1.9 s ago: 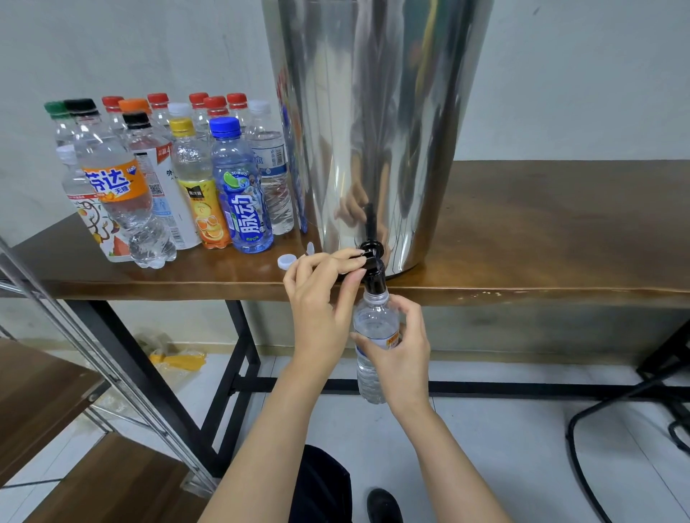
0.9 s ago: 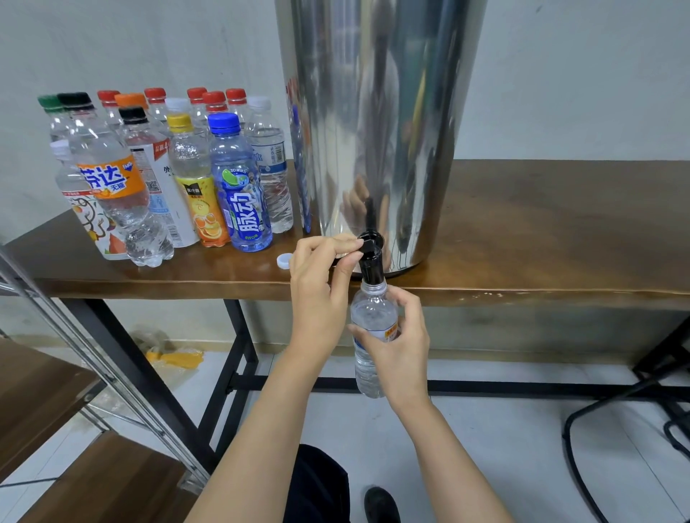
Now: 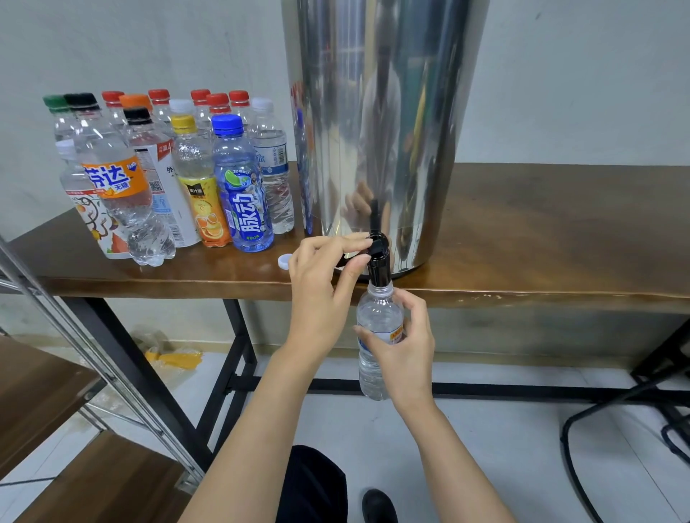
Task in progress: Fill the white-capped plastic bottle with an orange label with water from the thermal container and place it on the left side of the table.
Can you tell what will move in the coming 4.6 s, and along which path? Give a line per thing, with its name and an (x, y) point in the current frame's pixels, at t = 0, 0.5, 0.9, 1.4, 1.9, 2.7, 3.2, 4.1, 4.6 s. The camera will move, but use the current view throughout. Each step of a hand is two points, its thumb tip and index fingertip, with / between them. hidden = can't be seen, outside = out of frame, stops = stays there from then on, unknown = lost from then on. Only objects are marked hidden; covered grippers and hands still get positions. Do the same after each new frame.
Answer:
left hand: (363, 251)/(371, 240) (352, 255)/(362, 245) (352, 254)/(362, 245) (365, 257)/(373, 247) (363, 259)/(367, 248) (359, 263)/(361, 249) (359, 261)/(362, 249) (358, 262)/(360, 250) (366, 255)/(372, 232)

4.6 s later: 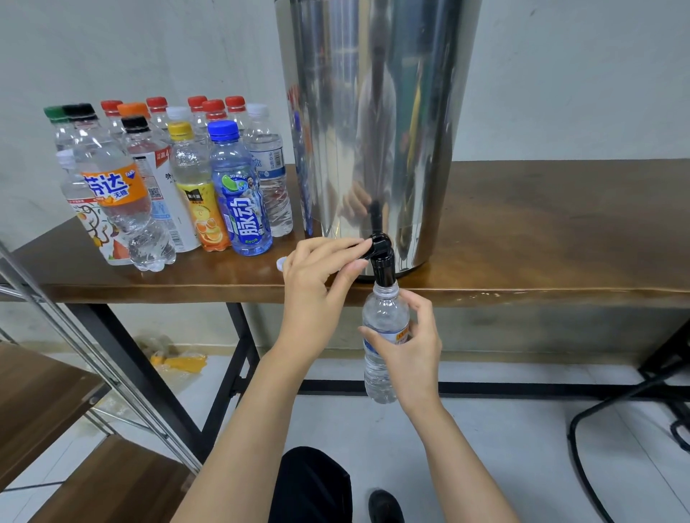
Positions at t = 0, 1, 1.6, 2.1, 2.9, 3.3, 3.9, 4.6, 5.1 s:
left hand: (360, 256)/(366, 233) (359, 262)/(361, 238) (358, 263)/(363, 240) (359, 265)/(364, 244) (361, 268)/(364, 247) (361, 271)/(364, 247) (360, 272)/(363, 247) (361, 270)/(365, 248) (359, 260)/(364, 238)

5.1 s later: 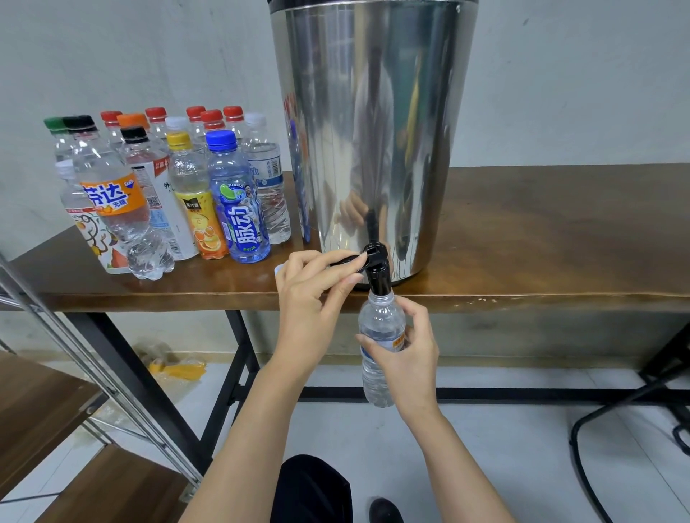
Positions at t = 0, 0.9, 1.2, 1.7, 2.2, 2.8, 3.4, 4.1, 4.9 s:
clear bottle with blue and orange label: (381, 347) (380, 348) (382, 349) (380, 354) (382, 367) (333, 359) (306, 351) (301, 343) (180, 217)
white bottle cap: (279, 270) (279, 270) (284, 270) (288, 270) (294, 276) (320, 287) (290, 277) (285, 270) (153, 137)
black tap lever: (349, 263) (371, 229) stops
left hand: (356, 268)/(360, 246) (383, 228)/(382, 210) (320, 221)/(308, 197) (286, 269)/(281, 252) (299, 273)/(291, 267) (327, 290)/(322, 267) (301, 277)/(309, 259) (294, 266)/(299, 252) (136, 247)/(100, 231)
right hand: (355, 339)/(389, 299) (354, 338)/(387, 298) (354, 338)/(389, 298) (353, 343)/(386, 303) (353, 358)/(388, 317) (299, 356)/(331, 299) (268, 346)/(301, 286) (266, 337)/(297, 279) (138, 193)/(171, 144)

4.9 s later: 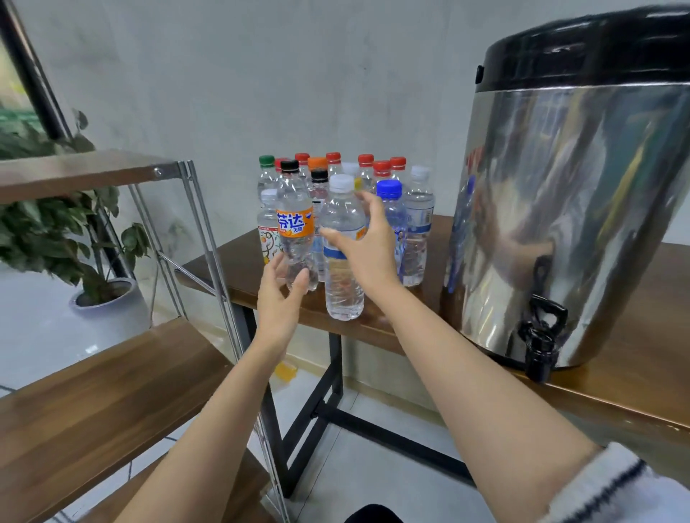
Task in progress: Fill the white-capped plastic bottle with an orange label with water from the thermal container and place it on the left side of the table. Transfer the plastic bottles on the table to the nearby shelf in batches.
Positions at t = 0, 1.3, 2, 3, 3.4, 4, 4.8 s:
clear bottle with blue and orange label: (343, 250) (330, 243) (330, 243) (197, 335) (92, 377) (59, 360) (24, 346)
white bottle cap: (342, 183) (327, 181) (327, 181) (168, 259) (59, 315) (31, 308) hidden
black-capped Fanta bottle: (295, 224) (295, 224) (298, 224) (113, 324) (2, 392) outside outside
left hand: (304, 269)/(281, 249) (301, 259)/(290, 237) (308, 191)/(292, 156) (141, 302)/(79, 226) (32, 362)/outside outside outside
right hand: (321, 227)/(354, 190) (328, 255)/(337, 208) (311, 215)/(322, 168) (158, 315)/(152, 241) (54, 370)/(43, 308) (29, 347)/(23, 305) outside

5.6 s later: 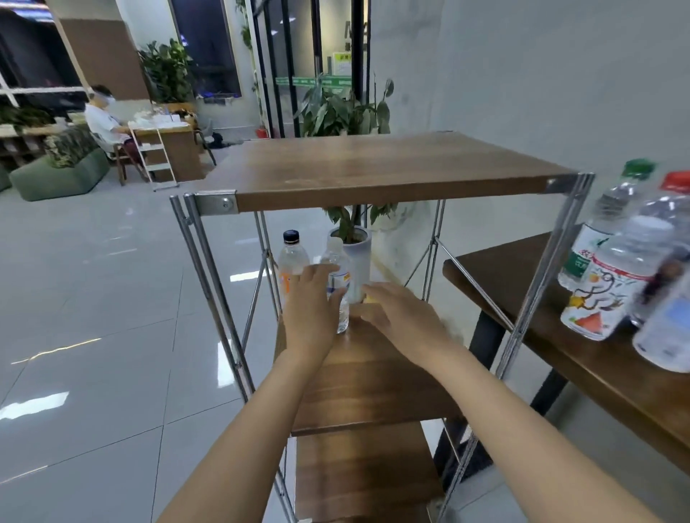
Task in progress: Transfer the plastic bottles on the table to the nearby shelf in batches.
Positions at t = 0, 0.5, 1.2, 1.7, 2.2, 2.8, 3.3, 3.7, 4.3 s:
yellow-capped juice bottle: outside outside outside outside outside (598, 389) (396, 358) (374, 335) (377, 299)
blue Mizone bottle: outside outside outside outside outside outside (447, 380) (418, 340) (413, 300)
left hand: (340, 286)/(335, 264) (537, 334)/(526, 316) outside outside outside (654, 407)/(686, 306) (417, 360)/(409, 292) (389, 332)/(377, 280) (389, 296)/(378, 253)
right hand: (366, 305)/(360, 278) (607, 371)/(591, 333) outside outside outside (687, 438)/outside (429, 380)/(453, 315) (405, 335)/(422, 286) (402, 297)/(416, 256)

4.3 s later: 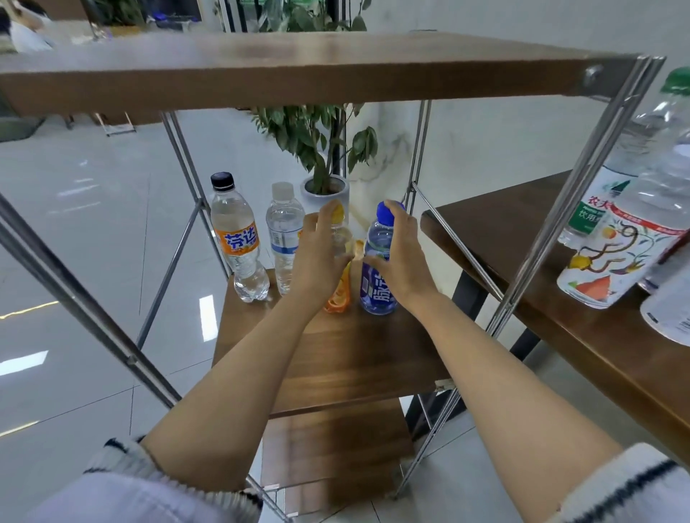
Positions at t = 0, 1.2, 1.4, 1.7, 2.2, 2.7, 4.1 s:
yellow-capped juice bottle: (339, 260) (344, 238) stops
blue Mizone bottle: (381, 260) (378, 236) stops
white-capped bottle with fruit label: (631, 235) (631, 235) (631, 235) (631, 235) (631, 235) (631, 235) (658, 246)
black-capped bottle with white label: (672, 307) (672, 307) (672, 307) (672, 307) (672, 307) (672, 307) outside
left hand: (350, 256)/(336, 203) (345, 242)/(336, 180) (343, 262)/(345, 206) (353, 314)/(358, 280) (519, 362)/(533, 326) outside outside
right hand: (367, 257)/(384, 206) (379, 237)/(384, 180) (387, 249)/(383, 195) (377, 313)/(371, 267) (569, 381)/(556, 324) outside outside

